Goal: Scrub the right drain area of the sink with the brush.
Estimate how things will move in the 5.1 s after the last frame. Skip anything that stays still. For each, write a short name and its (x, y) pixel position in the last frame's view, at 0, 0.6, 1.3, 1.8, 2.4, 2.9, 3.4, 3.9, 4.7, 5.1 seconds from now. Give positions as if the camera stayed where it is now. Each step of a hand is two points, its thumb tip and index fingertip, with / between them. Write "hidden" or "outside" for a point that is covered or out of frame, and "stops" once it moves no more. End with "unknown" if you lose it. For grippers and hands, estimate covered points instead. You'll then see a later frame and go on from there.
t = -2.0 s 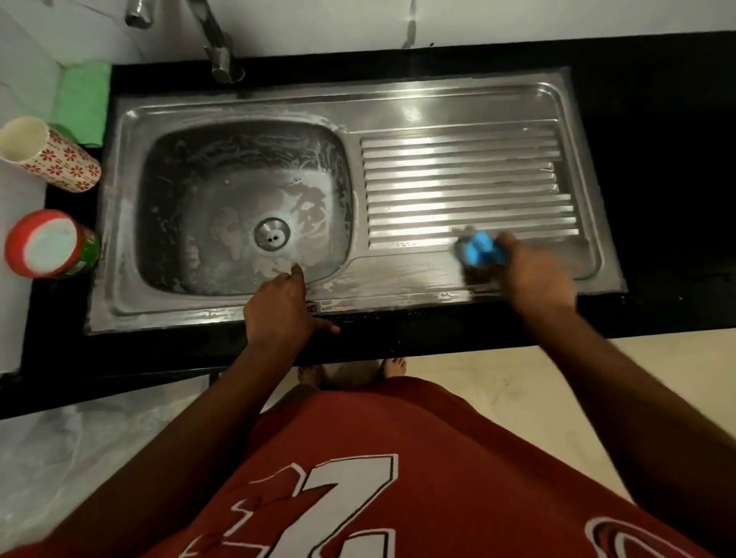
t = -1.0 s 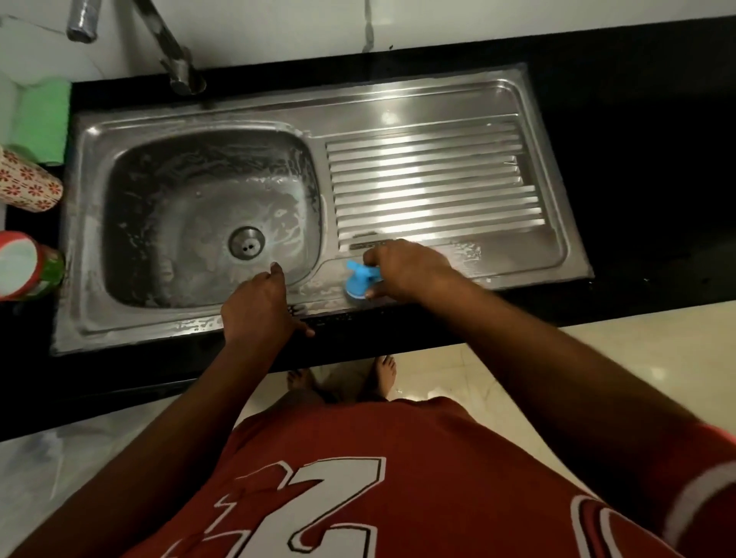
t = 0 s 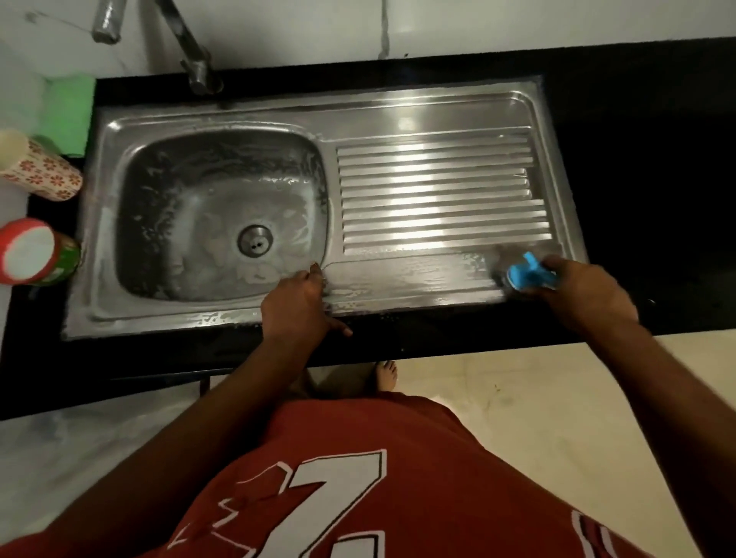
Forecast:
blue-handled scrub brush: (529, 274) (199, 288) outside (1, 255) (198, 236) (564, 259) (530, 264) (511, 270) (590, 267) (564, 213)
left hand: (355, 337)/(314, 263) (142, 340)/(77, 299) (67, 322)/(18, 279) (70, 325)/(15, 278) (163, 338)/(128, 275) (403, 320)/(378, 250) (433, 313)/(416, 243) (442, 318)/(425, 258) (490, 306)/(456, 255) (489, 308)/(454, 257)
right hand: (527, 289)/(536, 263) (195, 308)/(205, 276) (0, 254)/outside (9, 264)/outside (185, 252)/(212, 225) (558, 270)/(576, 250) (529, 276)/(537, 264) (518, 280)/(520, 261) (610, 279)/(602, 246) (593, 212)/(580, 203)

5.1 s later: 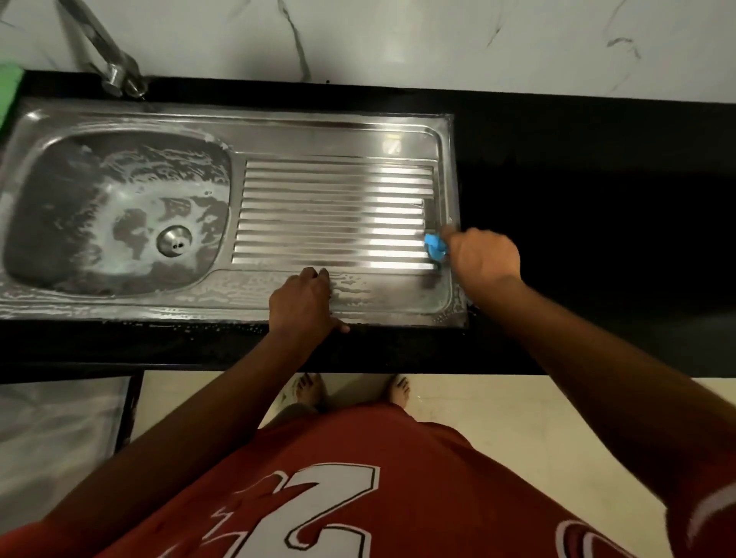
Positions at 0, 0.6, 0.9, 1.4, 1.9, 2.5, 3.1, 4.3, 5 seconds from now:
blue-handled scrub brush: (436, 246) (435, 241) (432, 250) (423, 292) (438, 269) (433, 269) (288, 267) (258, 293) (437, 250)
left hand: (351, 331)/(327, 277) (349, 329)/(323, 277) (349, 327)/(324, 281) (331, 334)/(293, 281) (333, 337)/(290, 273) (280, 335)/(214, 274) (222, 338)/(147, 295) (252, 309)/(227, 272) (379, 314)/(353, 258)
right hand: (459, 248)/(452, 238) (461, 241)/(452, 229) (460, 256)/(450, 240) (436, 303)/(436, 279) (448, 277)/(452, 253) (441, 279)/(445, 256) (293, 278)/(298, 256) (274, 300)/(272, 282) (465, 254)/(455, 238)

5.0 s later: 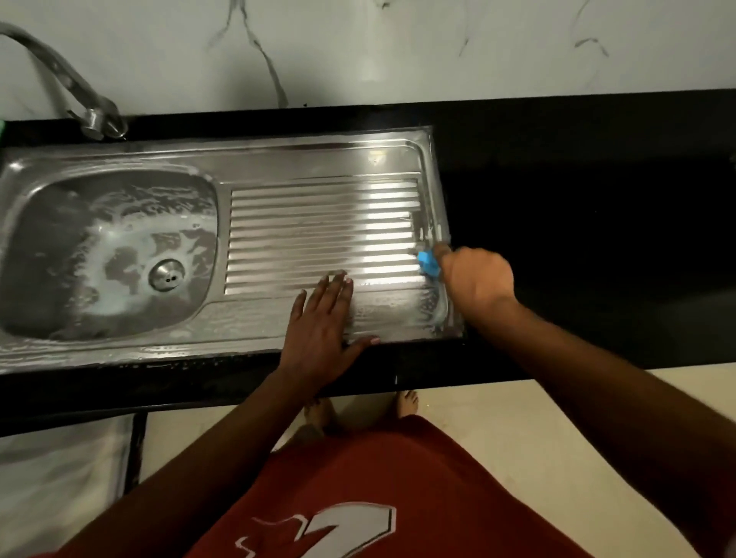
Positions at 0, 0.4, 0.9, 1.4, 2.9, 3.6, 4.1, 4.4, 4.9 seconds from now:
blue-handled scrub brush: (428, 263) (424, 250) (412, 169) (416, 198) (418, 183) (452, 315) (441, 275) (444, 282) (419, 141)
left hand: (376, 334)/(345, 280) (351, 266)/(344, 225) (350, 269)/(339, 221) (347, 259)/(335, 224) (347, 250)/(336, 222) (353, 265)/(335, 222) (354, 263)/(332, 218) (347, 259)/(335, 223) (353, 255)/(339, 226)
right hand: (456, 265)/(445, 250) (443, 249)/(441, 243) (437, 167)/(429, 159) (439, 197)/(427, 185) (436, 184)/(428, 172) (469, 331)/(467, 298) (455, 285)/(455, 262) (463, 295)/(455, 266) (431, 149)/(431, 133)

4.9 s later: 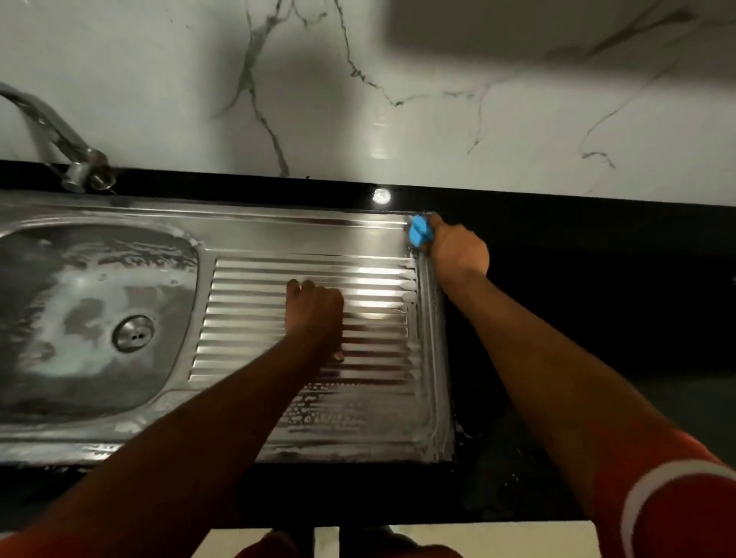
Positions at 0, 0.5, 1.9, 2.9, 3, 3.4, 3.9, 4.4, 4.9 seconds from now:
blue-handled scrub brush: (421, 232) (422, 221) (363, 215) (377, 212) (345, 215) (395, 218) (412, 229) (301, 232) (325, 272)
left hand: (339, 348)/(327, 313) (289, 338)/(281, 293) (291, 322)/(282, 295) (290, 321)/(282, 301) (291, 324)/(283, 301) (293, 339)/(281, 304) (294, 343)/(280, 297) (278, 335)/(251, 273) (147, 392)/(114, 344)
right hand: (433, 242)/(434, 226) (435, 231)/(437, 217) (364, 220)/(375, 227) (375, 220)/(386, 231) (344, 224)/(356, 233) (392, 225)/(404, 237) (412, 231)/(429, 250) (298, 236)/(312, 244) (323, 272)/(343, 291)

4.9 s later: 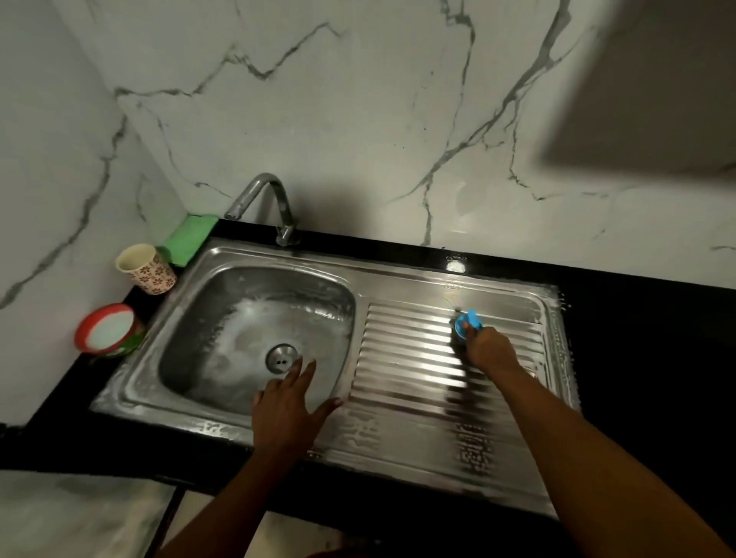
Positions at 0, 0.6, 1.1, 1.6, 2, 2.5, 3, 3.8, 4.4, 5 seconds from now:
blue-handled scrub brush: (467, 324) (345, 327) (69, 327) (84, 332) (90, 330) (124, 300) (403, 315) (423, 290) (412, 285) (370, 291)
left hand: (344, 396)/(313, 357) (163, 411)/(126, 381) (99, 384)/(91, 352) (99, 387)/(92, 353) (96, 385)/(90, 351) (138, 386)/(139, 360) (323, 379)/(322, 337) (359, 344)/(355, 331) (365, 345)/(360, 330) (360, 363)/(357, 323)
right hand: (468, 324)/(479, 343) (342, 340)/(359, 328) (74, 331)/(79, 310) (86, 329)/(92, 310) (93, 331)/(100, 311) (124, 298)/(136, 311) (413, 314)/(402, 334) (425, 288)/(428, 305) (412, 283)/(416, 302) (370, 291)/(372, 308)

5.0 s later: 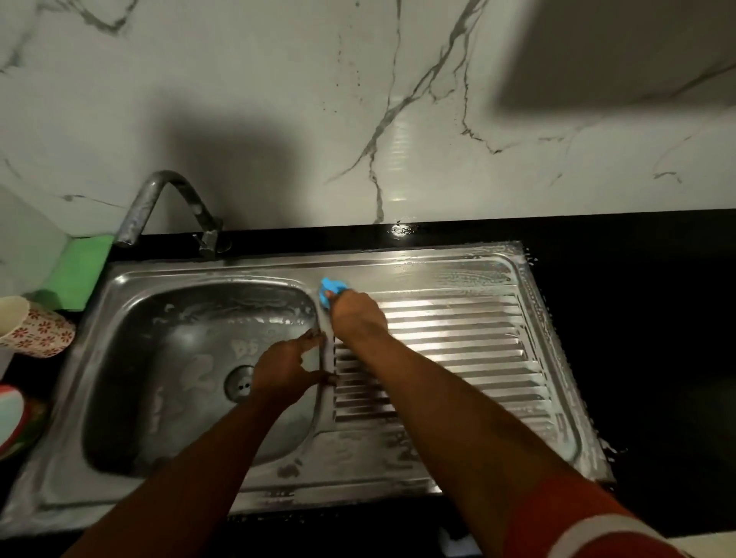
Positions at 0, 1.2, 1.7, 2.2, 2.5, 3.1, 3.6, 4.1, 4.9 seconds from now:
blue-handled scrub brush: (331, 291) (348, 266) (503, 258) (474, 255) (498, 252) (535, 243) (418, 246) (308, 258) (333, 256)
left hand: (339, 377)/(324, 330) (282, 369)/(271, 340) (293, 377)/(279, 349) (296, 384)/(281, 357) (304, 386)/(290, 359) (304, 394)/(291, 367) (294, 384)/(281, 360) (281, 391)/(269, 365) (265, 390)/(253, 368)
right hand: (331, 293)/(338, 309) (351, 277)/(354, 277) (513, 264)/(518, 268) (485, 259)/(492, 269) (505, 246)/(506, 265) (541, 242)/(544, 265) (425, 242)/(424, 271) (306, 255)/(313, 273) (332, 255)/(344, 278)

